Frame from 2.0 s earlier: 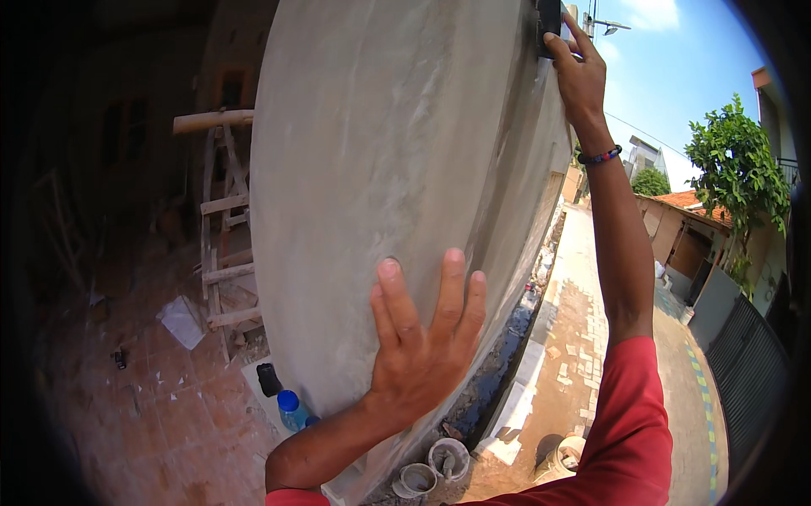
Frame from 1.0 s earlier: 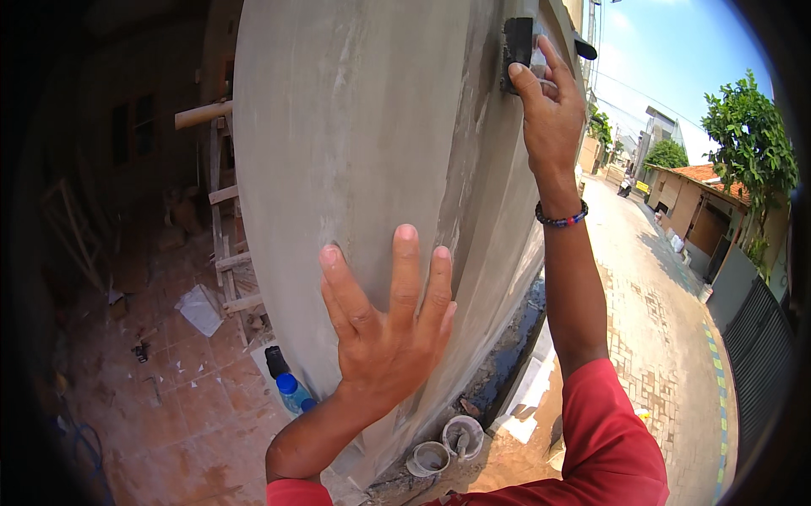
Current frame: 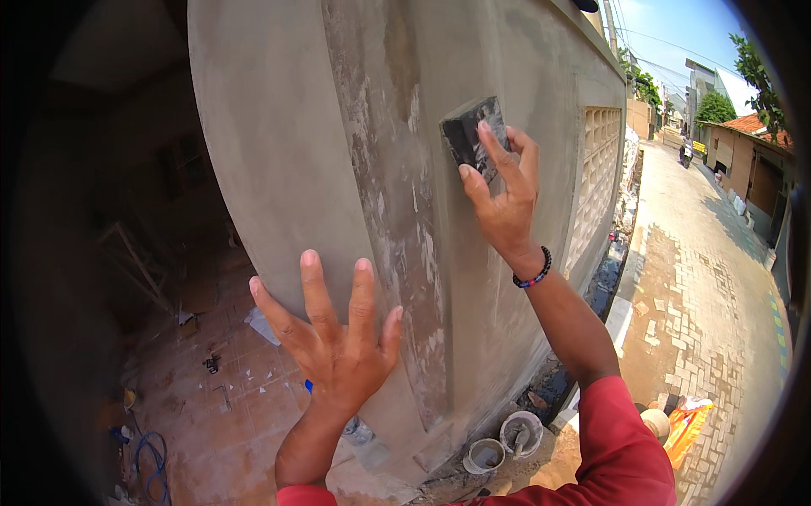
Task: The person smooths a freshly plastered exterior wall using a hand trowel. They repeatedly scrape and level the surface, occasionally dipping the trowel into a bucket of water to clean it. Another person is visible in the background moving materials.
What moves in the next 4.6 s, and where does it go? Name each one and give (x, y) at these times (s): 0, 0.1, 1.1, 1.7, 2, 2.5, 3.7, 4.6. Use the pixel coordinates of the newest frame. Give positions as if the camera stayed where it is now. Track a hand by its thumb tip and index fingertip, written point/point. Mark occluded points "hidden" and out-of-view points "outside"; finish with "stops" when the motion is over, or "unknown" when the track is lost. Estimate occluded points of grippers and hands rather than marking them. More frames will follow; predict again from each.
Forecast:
black rectangular plastering float: (476, 140) (474, 40) (475, 14) (473, 89) (468, 42) (428, 34) outside hidden
left hand: (383, 313)/(365, 267) (382, 312)/(360, 265) (311, 129)/(271, 60) (323, 163)/(282, 91) (305, 156)/(280, 86) (285, 149)/(260, 86) (329, 167)/(292, 99) (322, 166)/(296, 91)
right hand: (463, 171)/(478, 128) (461, 65)/(478, 20) (449, 39)/(475, 4) (462, 106)/(470, 61) (446, 85)/(462, 38) (431, 88)/(452, 43) outside outside

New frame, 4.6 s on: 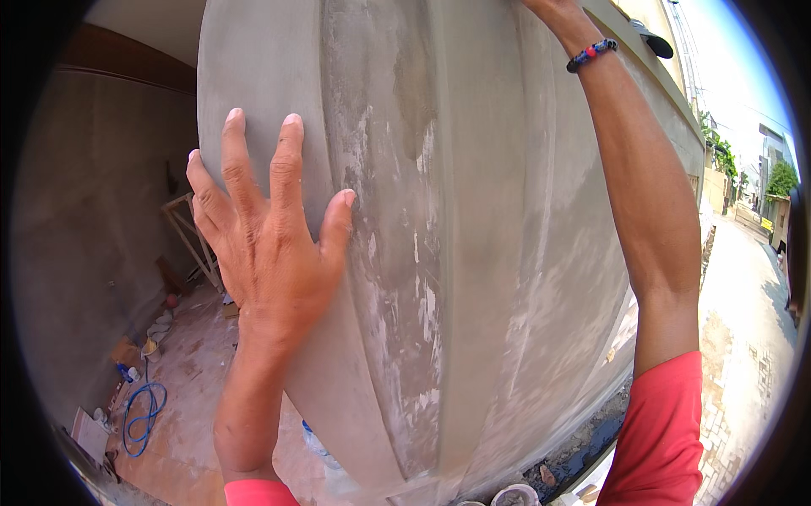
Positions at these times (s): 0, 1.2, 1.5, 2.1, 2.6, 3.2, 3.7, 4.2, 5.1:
black rectangular plastering float: hidden (509, 109) (480, 150) (490, 145) (489, 178) (482, 161) (488, 224) (491, 272) (522, 504)
left hand: (318, 201)/(291, 127) (317, 200)/(282, 131) (311, 205)/(278, 137) (310, 205)/(276, 135) (317, 205)/(281, 136) (322, 205)/(286, 137) (318, 203)/(286, 131) (330, 193)/(294, 130) (298, 213)/(237, 140)
right hand: outside (484, 129)/(507, 88) (459, 169)/(474, 121) (472, 166)/(490, 118) (474, 192)/(488, 142) (466, 192)/(476, 138) (469, 48)/(483, 10) (469, 305)/(486, 267) outside/(521, 503)

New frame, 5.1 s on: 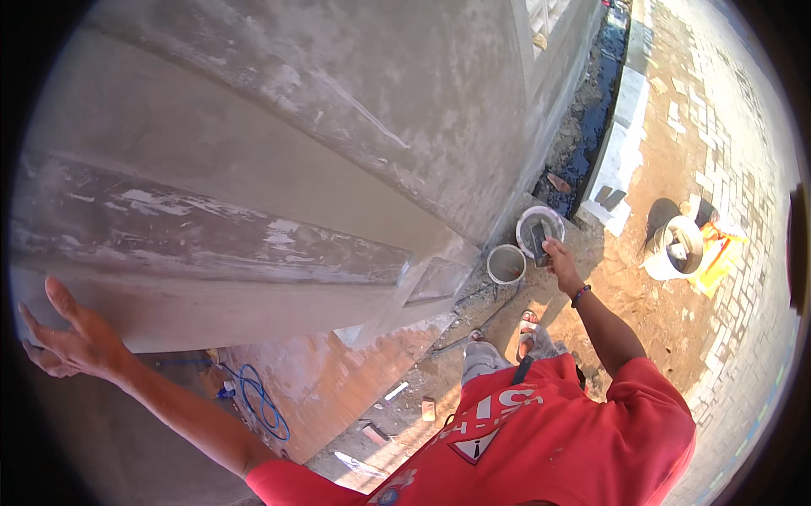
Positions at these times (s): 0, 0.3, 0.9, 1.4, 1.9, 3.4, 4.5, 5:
black rectangular plastering float: (540, 242) (556, 279) (506, 271) (508, 269) (595, 279) hidden (197, 122) hidden
right hand: (542, 247)/(540, 240) (559, 280)/(559, 275) (503, 277)/(509, 265) (502, 274)/(510, 266) (596, 280)/(602, 274) unknown

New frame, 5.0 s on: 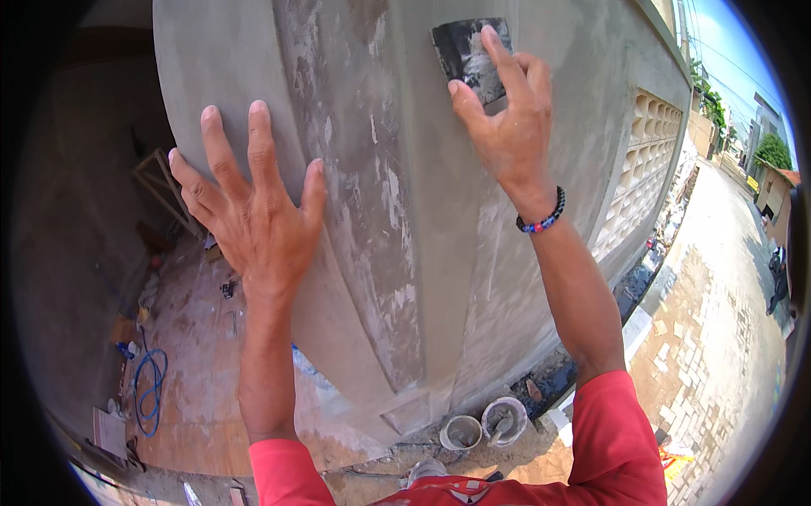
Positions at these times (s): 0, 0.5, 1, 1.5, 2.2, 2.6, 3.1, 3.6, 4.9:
black rectangular plastering float: (474, 59) (507, 12) (503, 47) (507, 120) outside (454, 175) outside outside (502, 83)
right hand: (460, 99)/(489, 41) (486, 47)/outside (487, 91)/(521, 31) (485, 157)/(525, 100) outside (452, 195)/(457, 140) (425, 2)/outside outside (489, 123)/(516, 68)

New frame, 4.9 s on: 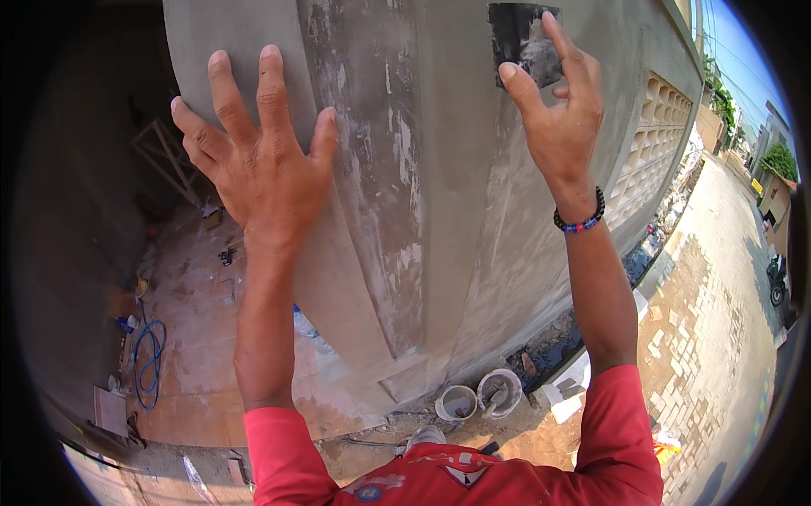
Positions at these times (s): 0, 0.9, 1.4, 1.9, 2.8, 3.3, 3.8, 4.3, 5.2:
black rectangular plastering float: (526, 44) (485, 160) (482, 187) (468, 196) (465, 91) outside (536, 17) (509, 20) (517, 135)
right hand: (511, 83)/(541, 32) (457, 198)/(488, 159) (459, 212)/(485, 174) (448, 218)/(464, 179) (462, 103)/(473, 52) (492, 14)/outside (537, 44)/(559, 13) (491, 49)/(521, 9) (488, 171)/(520, 140)

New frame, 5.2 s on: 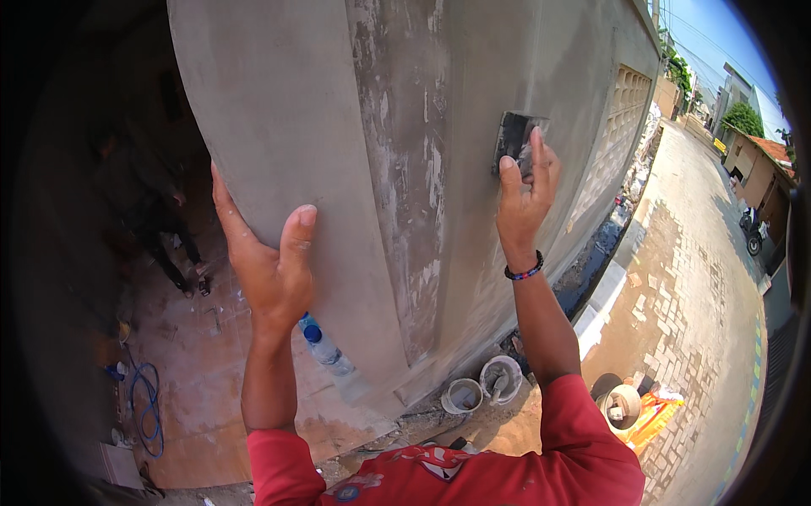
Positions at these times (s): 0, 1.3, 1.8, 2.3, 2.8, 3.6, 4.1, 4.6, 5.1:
black rectangular plastering float: (520, 147) (501, 180) (480, 209) (497, 171) (517, 94) (538, 81) (553, 219) (556, 276) (563, 279)
left hand: (306, 203)/(226, 161) (291, 199)/(220, 165) (292, 200)/(226, 167) (298, 204)/(224, 167) (308, 201)/(227, 156) (353, 192)/(252, 135) (357, 185)/(258, 130) stops
right hand: (495, 182)/(522, 151) (472, 218)/(500, 186) (466, 223)/(493, 189) (479, 183)/(501, 147) (502, 109)/(528, 69) (534, 96)/(555, 66) (548, 228)/(568, 205) (560, 286)/(570, 268) (566, 293)/(578, 271)

